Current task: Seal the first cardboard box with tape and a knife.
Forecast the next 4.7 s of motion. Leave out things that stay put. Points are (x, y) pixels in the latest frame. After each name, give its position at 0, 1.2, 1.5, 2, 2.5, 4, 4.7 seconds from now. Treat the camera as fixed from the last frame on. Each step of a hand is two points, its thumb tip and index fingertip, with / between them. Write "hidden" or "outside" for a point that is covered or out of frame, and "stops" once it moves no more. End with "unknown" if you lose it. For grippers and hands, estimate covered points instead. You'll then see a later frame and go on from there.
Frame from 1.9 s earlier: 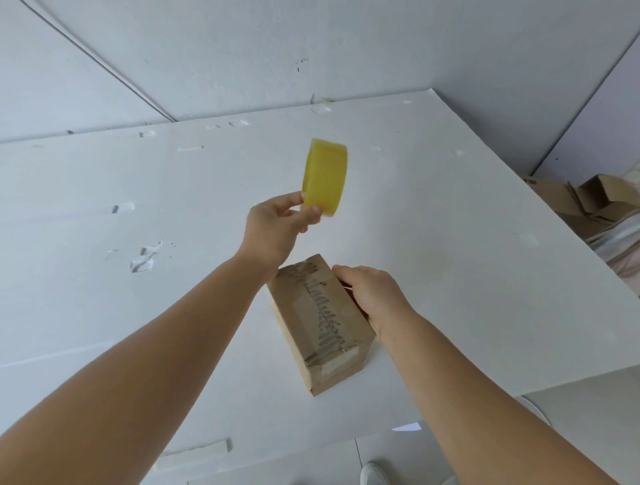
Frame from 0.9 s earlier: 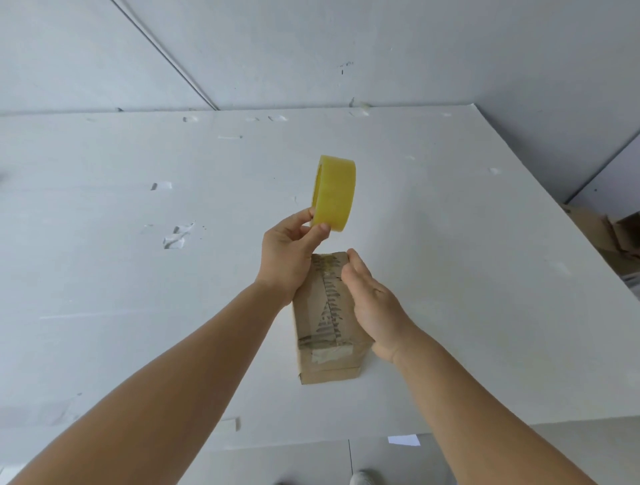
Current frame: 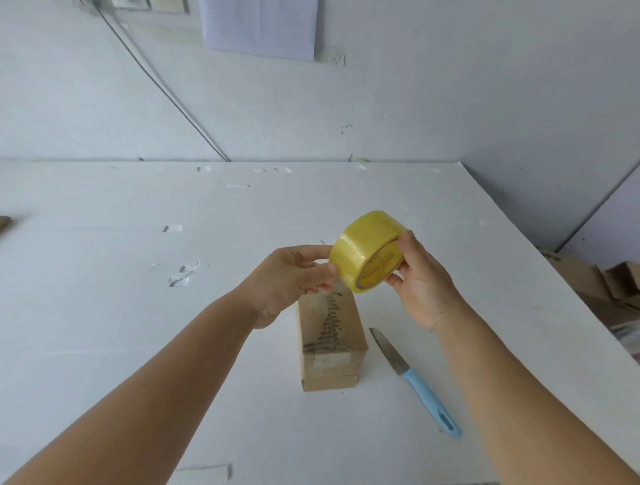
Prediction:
narrow cardboard box with printed old tape: (331, 338) (331, 338) (331, 338) (331, 338) (331, 338) (318, 331) (321, 330)
yellow tape roll: (368, 251) (396, 315) (401, 325) (396, 334) (392, 339) (380, 324) (392, 328)
left hand: (337, 271)/(348, 258) (291, 325)/(288, 326) (289, 329)/(286, 326) (289, 333)/(284, 327) (296, 346)/(275, 348) (366, 337)/(363, 298) (380, 315)/(373, 293)
right hand: (394, 229)/(377, 224) (383, 287)/(381, 281) (383, 304)/(381, 296) (379, 313)/(380, 306) (377, 314)/(379, 314) (390, 302)/(381, 302) (377, 316)/(385, 306)

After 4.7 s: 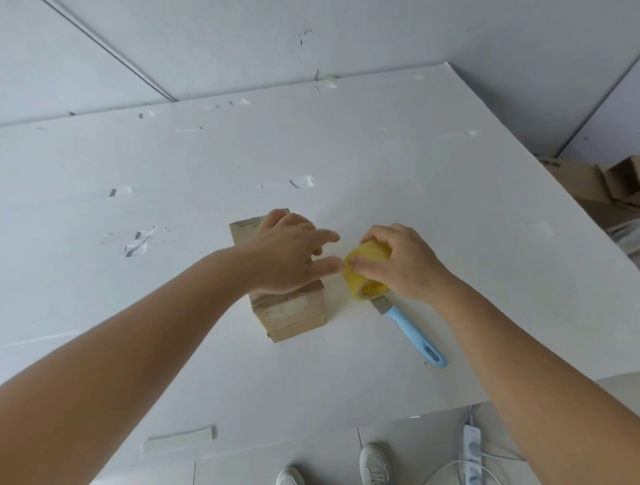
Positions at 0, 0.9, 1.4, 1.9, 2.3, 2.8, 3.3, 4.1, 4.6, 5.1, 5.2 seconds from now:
narrow cardboard box with printed old tape: (282, 285) (288, 290) (288, 290) (288, 290) (288, 290) (288, 290) (288, 290) (293, 297) (290, 297) stops
yellow tape roll: (367, 270) (380, 237) (384, 234) (384, 234) (385, 237) (383, 222) (382, 205) (290, 190) (297, 192) (315, 186) (318, 189)
knife with light blue handle: (406, 327) (384, 304) (390, 313) (370, 294) (359, 297) (350, 288) (384, 349) stops
left hand: (347, 259)/(343, 234) (357, 258)/(367, 251) (357, 256)/(364, 250) (360, 254)/(366, 245) (363, 253)/(369, 243) (360, 245)/(368, 238) (366, 229)/(366, 219) (290, 235)/(289, 222) (294, 232)/(292, 219) (302, 233)/(300, 207) (300, 227)/(298, 207)
right hand: (348, 259)/(358, 246) (376, 307)/(400, 279) (404, 315)/(418, 335) (389, 289)/(411, 314) (378, 293)/(384, 305) (356, 284)/(367, 285) (330, 259)/(332, 275) (331, 276)/(335, 281) (336, 256)/(307, 262) (313, 227)/(315, 225) (315, 228)/(315, 224)

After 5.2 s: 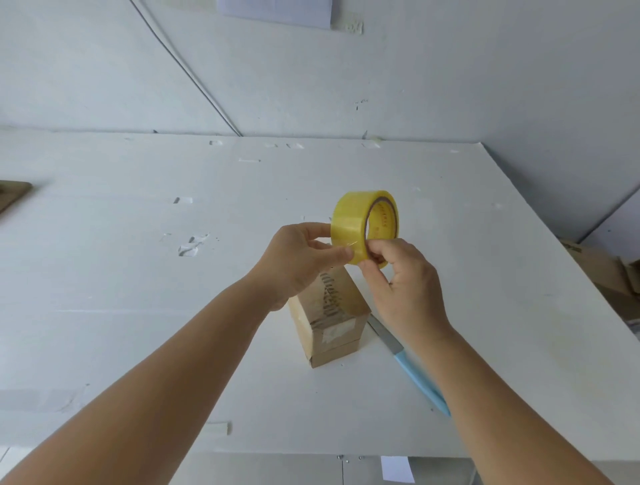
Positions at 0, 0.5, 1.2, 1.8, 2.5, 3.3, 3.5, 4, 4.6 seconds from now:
narrow cardboard box with printed old tape: (329, 314) (329, 314) (330, 307) (321, 307) (320, 237) (387, 179) (410, 165) (413, 173) (411, 172)
yellow tape roll: (364, 227) (371, 240) (420, 312) stops
left hand: (351, 253)/(352, 237) (362, 255)/(339, 266) (347, 311)/(318, 252) (312, 286)/(305, 272) (310, 249)/(296, 238) (358, 203)/(367, 181) (384, 189)/(387, 177) (392, 192)/(399, 194) (391, 206)/(386, 193)
right hand: (363, 256)/(362, 253) (371, 266)/(369, 261) (367, 295)/(369, 281) (352, 288)/(329, 278) (329, 247)/(355, 247) (399, 204)/(401, 187) (419, 196)/(424, 182) (423, 198)/(424, 191) (410, 214)/(418, 202)

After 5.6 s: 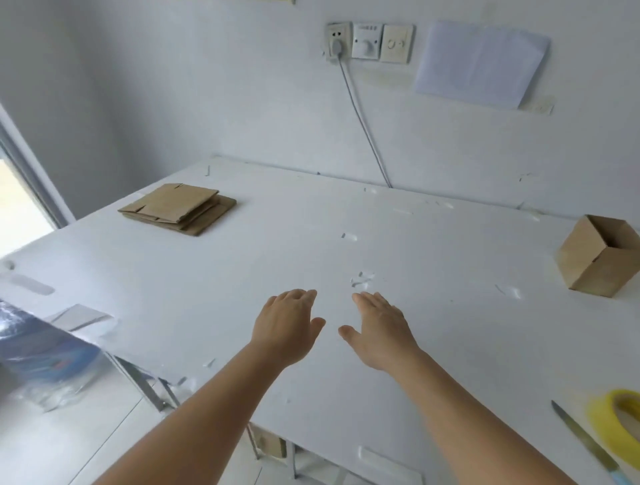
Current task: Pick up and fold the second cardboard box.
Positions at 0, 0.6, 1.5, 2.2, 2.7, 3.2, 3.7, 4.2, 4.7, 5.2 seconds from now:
wider plain cardboard box: (170, 201) (170, 201) (196, 214) (202, 221) (228, 217) (313, 269) (444, 346) (573, 361) (541, 321) (508, 330)
left hand: (323, 310)/(315, 280) (177, 259)/(171, 239) (141, 203)/(142, 196) (150, 216)/(143, 201) (170, 219)/(167, 198) (250, 284)/(252, 252) (387, 367)/(387, 316) (502, 364)/(509, 323) (515, 325)/(508, 301) (529, 331)/(496, 298)
right hand: (340, 319)/(356, 286) (197, 262)/(213, 235) (168, 212)/(190, 202) (178, 216)/(195, 202) (209, 223)/(225, 206) (304, 304)/(328, 278) (473, 430)/(510, 397) outside outside outside

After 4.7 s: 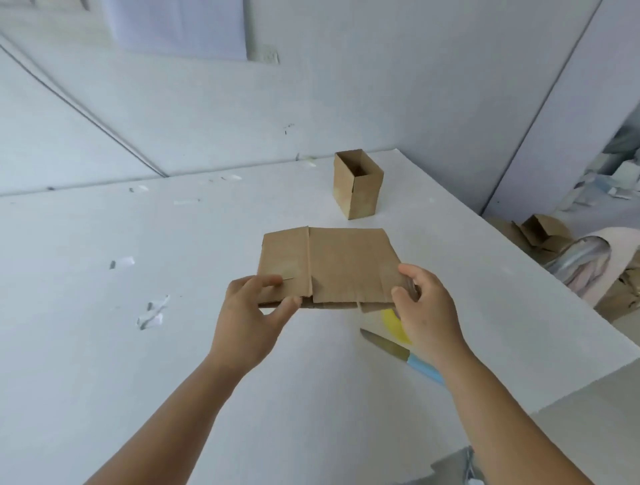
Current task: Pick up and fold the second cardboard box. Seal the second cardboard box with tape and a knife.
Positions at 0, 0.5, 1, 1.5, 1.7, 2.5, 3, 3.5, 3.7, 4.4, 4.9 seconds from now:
yellow tape roll: (396, 324) (396, 324) (396, 324) (396, 324) (396, 324) (396, 324) (396, 324) (396, 324) (396, 324) (412, 297) (338, 260)
wider plain cardboard box: (332, 267) (336, 293) (330, 348) (327, 358) (317, 350) (306, 348) (308, 355) (324, 341) (320, 341) (324, 342) (325, 347)
left hand: (296, 300)/(284, 277) (299, 310)/(263, 289) (290, 345)/(288, 384) (274, 377)/(273, 329) (269, 373)/(274, 343) (267, 352)/(264, 311) (282, 342)/(293, 305) (325, 340)/(321, 292) (327, 335)/(318, 292) (328, 335)/(318, 292) (318, 331)/(291, 280)
right hand: (398, 287)/(398, 265) (386, 281)/(384, 255) (370, 306)/(364, 288) (365, 335)/(368, 321) (363, 342)/(371, 341) (347, 315)/(332, 269) (344, 322)/(316, 305) (335, 338)/(328, 294) (348, 318)/(343, 284) (424, 312)/(406, 300) (342, 293)/(332, 276)

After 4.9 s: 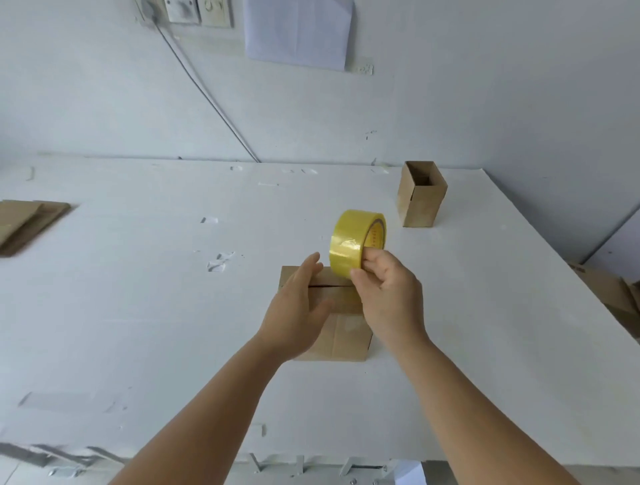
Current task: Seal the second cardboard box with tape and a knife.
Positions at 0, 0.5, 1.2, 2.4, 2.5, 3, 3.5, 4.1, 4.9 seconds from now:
yellow tape roll: (358, 242) (347, 249) (334, 254) (327, 257) (323, 256) (319, 256) (311, 259) (313, 256) (381, 258)
wider plain cardboard box: (332, 313) (316, 318) (316, 318) (316, 318) (316, 318) (316, 318) (316, 318) (313, 318) (323, 307)
left hand: (329, 297)/(318, 251) (313, 264)/(317, 260) (298, 258)/(298, 273) (252, 259)/(256, 263) (246, 258)/(248, 262) (258, 275)/(263, 280) (271, 287)/(269, 288) (321, 307)/(306, 246) (322, 311)/(300, 250)
right hand: (353, 269)/(348, 252) (336, 283)/(335, 273) (340, 279)/(360, 260) (348, 257)/(352, 239) (346, 254)/(349, 240) (336, 248)/(346, 242) (326, 256)/(336, 243) (324, 258)/(336, 247) (381, 223)/(376, 226)

